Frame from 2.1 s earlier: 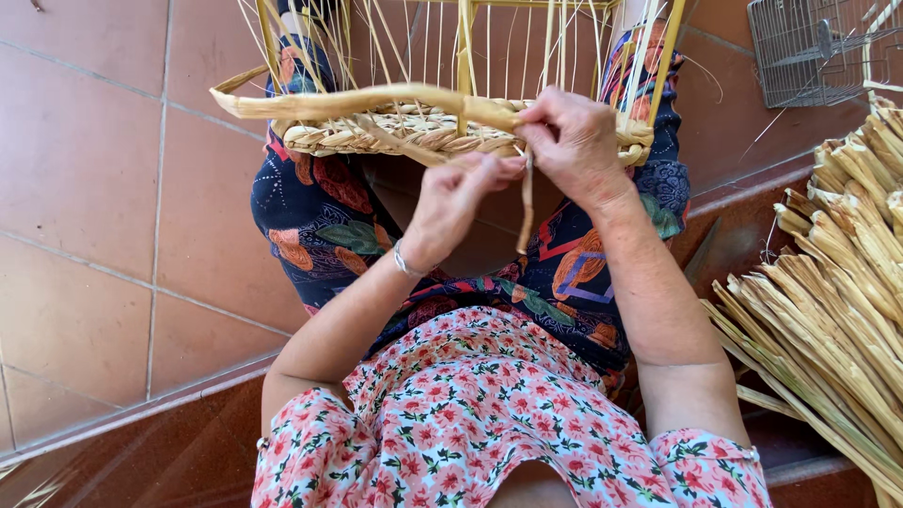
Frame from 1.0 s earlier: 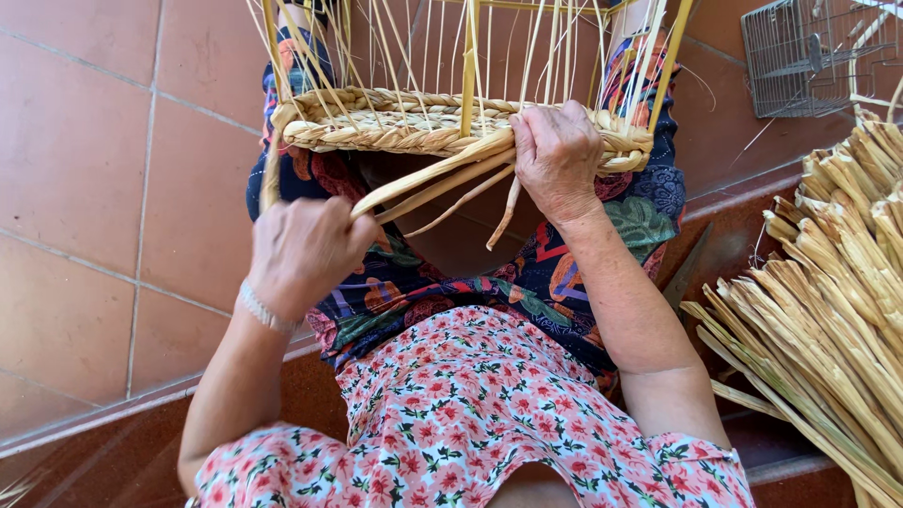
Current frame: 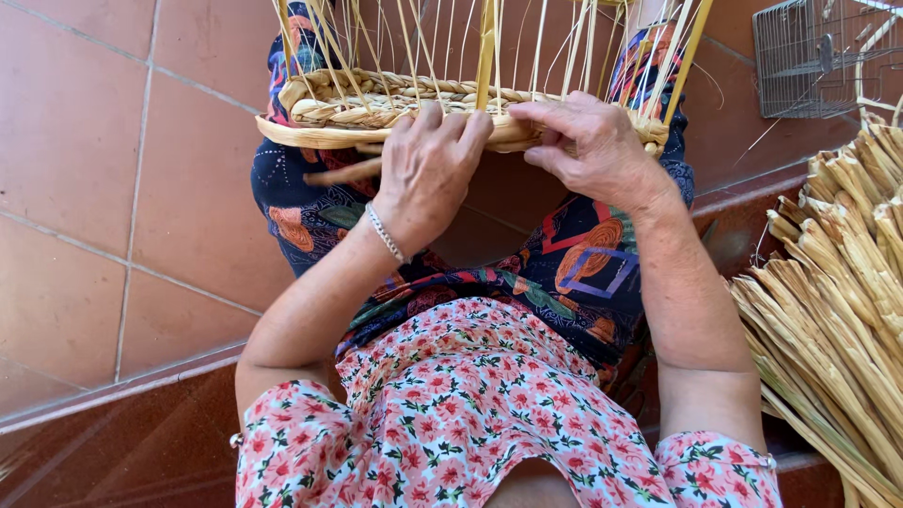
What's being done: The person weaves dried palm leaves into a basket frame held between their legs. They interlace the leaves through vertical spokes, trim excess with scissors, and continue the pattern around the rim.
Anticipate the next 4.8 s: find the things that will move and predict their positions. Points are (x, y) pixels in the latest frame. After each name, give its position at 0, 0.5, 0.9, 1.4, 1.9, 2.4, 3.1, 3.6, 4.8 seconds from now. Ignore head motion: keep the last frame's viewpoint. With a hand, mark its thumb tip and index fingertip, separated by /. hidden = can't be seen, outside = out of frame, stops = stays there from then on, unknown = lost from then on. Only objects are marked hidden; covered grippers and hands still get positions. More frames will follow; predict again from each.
long dried palm leaf: (317, 137) (333, 143) (348, 161) (326, 148) (316, 151) (332, 156) (492, 5) (486, 11) (453, 80)
left hand: (469, 148)/(477, 126) (503, 109)/(496, 97) (494, 147)/(497, 139) (473, 139)/(465, 108) (455, 159)/(434, 160) (442, 191)/(442, 159) (473, 75)/(480, 46) (475, 65)/(463, 62) (408, 145)/(419, 146)
right hand: (532, 160)/(520, 115) (532, 117)/(534, 111) (515, 115)/(514, 101) (495, 120)/(500, 118) (509, 105)/(527, 117) (517, 88)/(499, 89) (515, 72)/(519, 58) (507, 86)/(497, 68) (508, 50)/(516, 24)

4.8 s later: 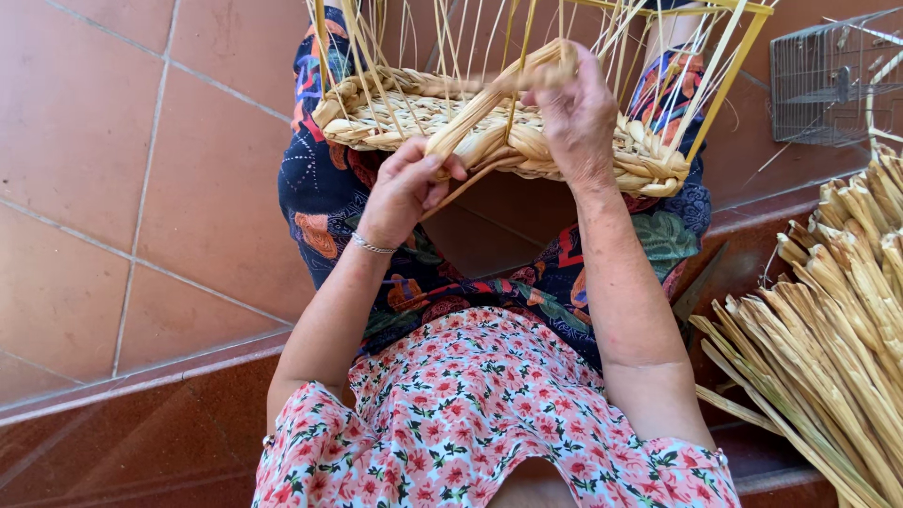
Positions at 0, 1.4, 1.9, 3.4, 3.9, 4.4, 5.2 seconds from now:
woven basket frame with spokes: (515, 87) (513, 92) (508, 94) (533, 95) (533, 96) (531, 99) (513, 111)
long dried palm leaf: (487, 99) (398, 242) (271, 173) (314, 193) (314, 193) (314, 193) (444, 254)
left hand: (430, 156)/(440, 157) (413, 266)/(392, 256) (218, 161)/(234, 135) (450, 151)/(446, 131) (497, 127)/(486, 126) (512, 207)/(511, 174) (421, 172)/(408, 168)
right hand: (537, 68)/(545, 42) (500, 114)/(515, 103) (639, 180)/(699, 147) (523, 145)/(526, 133) (529, 155)/(518, 133) (500, 139)/(501, 137) (486, 169)/(494, 163)

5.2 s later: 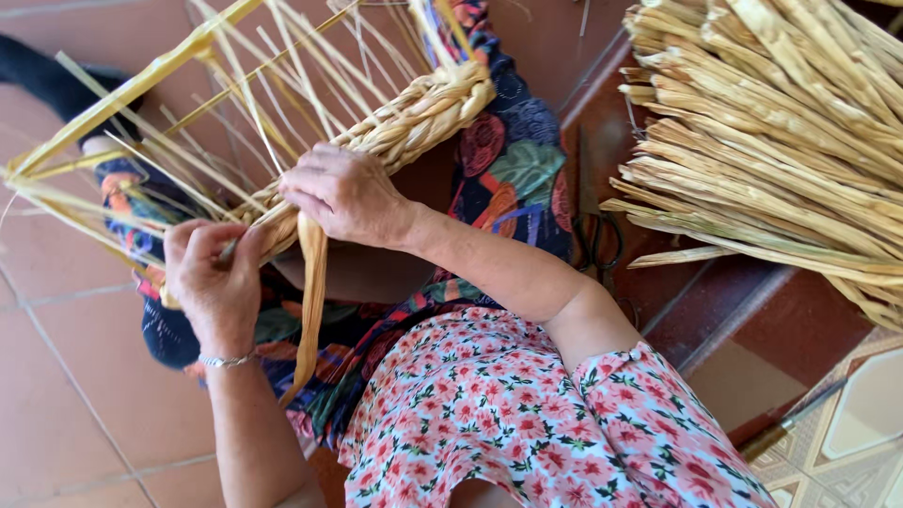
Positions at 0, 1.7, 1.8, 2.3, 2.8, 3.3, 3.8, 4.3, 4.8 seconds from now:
woven basket frame with spokes: (275, 127) (257, 107) (257, 114) (271, 107) (271, 93) (262, 97) (284, 92) (282, 91) (297, 86)
long dried palm leaf: (313, 289) (293, 301) (304, 279) (311, 277) (311, 277) (311, 277) (327, 199) (170, 210) (168, 143)
long dried palm leaf: hidden (797, 53) (660, 79) (337, 275) (251, 291) (148, 310) (175, 280) (137, 305) (154, 293)
left hand: (256, 231)/(238, 237) (230, 246)/(207, 238) (251, 257)/(212, 236) (63, 378)/(85, 343) unknown
right hand: (287, 194)/(289, 184) (714, 25)/(720, 13) (618, 77)/(634, 74) (353, 256)/(346, 245) (313, 136)/(302, 125) (324, 160)/(324, 151) (317, 122)/(298, 95) (318, 153)/(295, 140) (321, 139)/(298, 127)

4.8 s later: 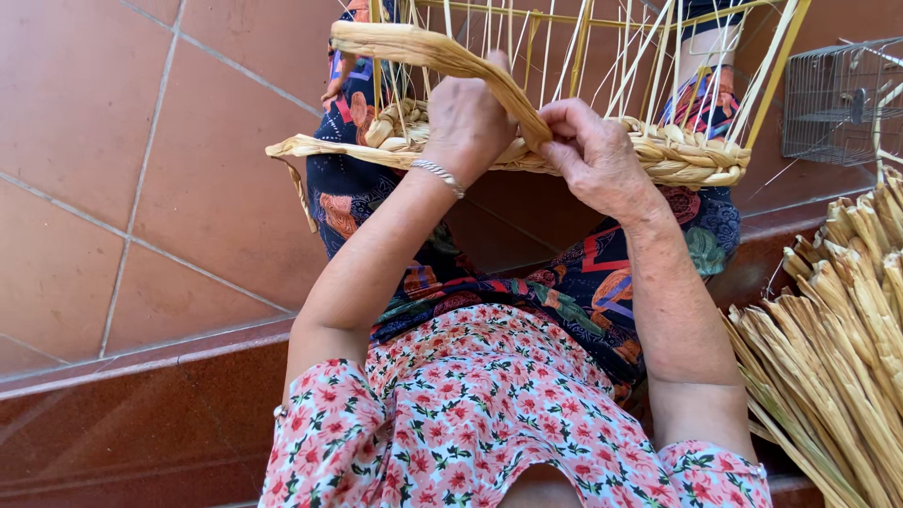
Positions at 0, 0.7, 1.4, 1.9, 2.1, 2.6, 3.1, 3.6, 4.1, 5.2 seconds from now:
long dried palm leaf: (437, 49) (389, 35) (394, 165) (366, 136) (355, 130) (392, 138) (438, 146) (342, 134) (342, 134) (422, 183)
long dried palm leaf: (317, 147) (326, 169) (323, 198) (323, 198) (323, 198) (335, 201) (326, 130) (469, 24) (387, 94) (321, 163)
left hand: (512, 101)/(498, 89) (451, 126)/(470, 94) (374, 166)/(353, 169) (474, 176)/(469, 161) (488, 145)/(485, 140) (477, 214)/(456, 182) (420, 133)/(422, 115) (491, 87)/(484, 60) (462, 171)/(472, 165) (414, 206)/(402, 172)
right hand: (544, 139)/(538, 118) (515, 149)/(518, 139) (515, 115)/(528, 126) (517, 111)/(531, 110) (536, 121)/(536, 102) (531, 123)/(555, 90) (510, 145)/(508, 121) (520, 128)/(513, 115) (497, 122)/(497, 121) (493, 109)/(483, 96)

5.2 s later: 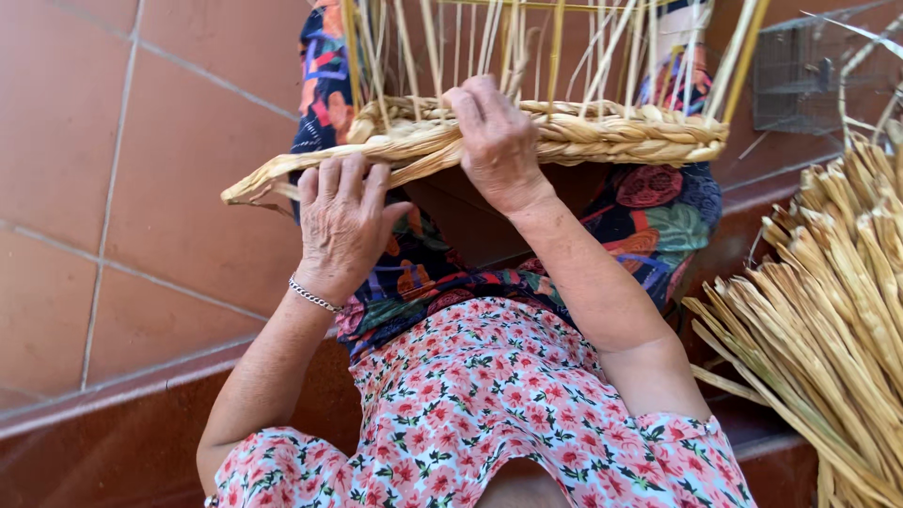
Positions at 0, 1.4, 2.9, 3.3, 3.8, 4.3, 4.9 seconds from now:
woven basket frame with spokes: (543, 82) (541, 72) (548, 53) (550, 54) (541, 50) (549, 56) (539, 77)
long dried palm leaf: (402, 175) (356, 100) (305, 133) (305, 133) (305, 133) (305, 133) (375, 164)
long dried palm leaf: (296, 164) (280, 216) (391, 17) (247, 27) (215, 40) (208, 181) (273, 142)
left hand: (396, 200)/(380, 166) (413, 158)/(397, 104) (422, 64)/(412, 42) (368, 112)/(407, 131) (361, 95)/(350, 93) (365, 146)/(352, 147) (361, 172)/(353, 166)
right hand: (466, 97)/(456, 85) (449, 127)/(440, 121) (452, 109)/(446, 97) (441, 99)/(434, 89) (419, 103)/(428, 101) (428, 90)/(441, 101) (406, 114)/(398, 106)

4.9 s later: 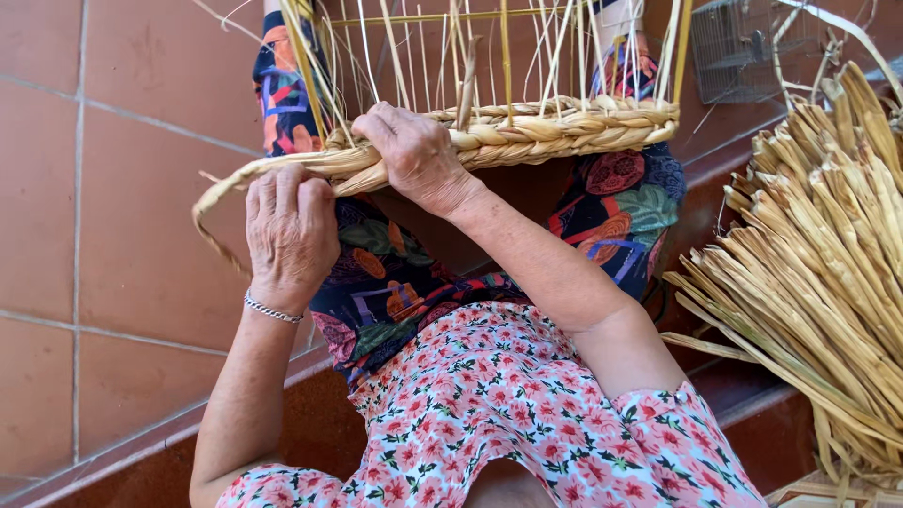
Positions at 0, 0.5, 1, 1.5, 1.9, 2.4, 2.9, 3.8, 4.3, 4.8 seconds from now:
woven basket frame with spokes: (494, 78) (489, 76) (494, 59) (494, 50) (505, 54) (498, 67) (496, 78) (494, 60) (486, 42) (489, 36)
long dried palm leaf: (346, 183) (213, 84) (261, 112) (327, 130) (326, 146) (294, 161) (294, 161) (294, 161) (294, 161) (265, 131)
long dried palm leaf: (240, 176) (177, 207) (177, 207) (177, 207) (177, 207) (199, 157) (261, 37) (173, 126) (231, 135) (512, 220)
left hand: (332, 193)/(324, 189) (333, 152)/(326, 147) (264, 112)/(314, 120) (325, 124)/(307, 106) (318, 142)/(300, 140) (254, 155)/(244, 152) (321, 113)/(337, 94) (140, 103)/(177, 99) (413, 158)/(422, 136) (354, 155)/(298, 130)
right hand: (369, 130)/(360, 123) (372, 142)/(368, 133) (371, 118)/(366, 107) (358, 133)/(361, 124) (360, 103)/(375, 102) (334, 141)/(330, 125) (339, 125)/(337, 106) (491, 95)/(485, 86) (363, 67)/(361, 102) (392, 86)/(418, 76)

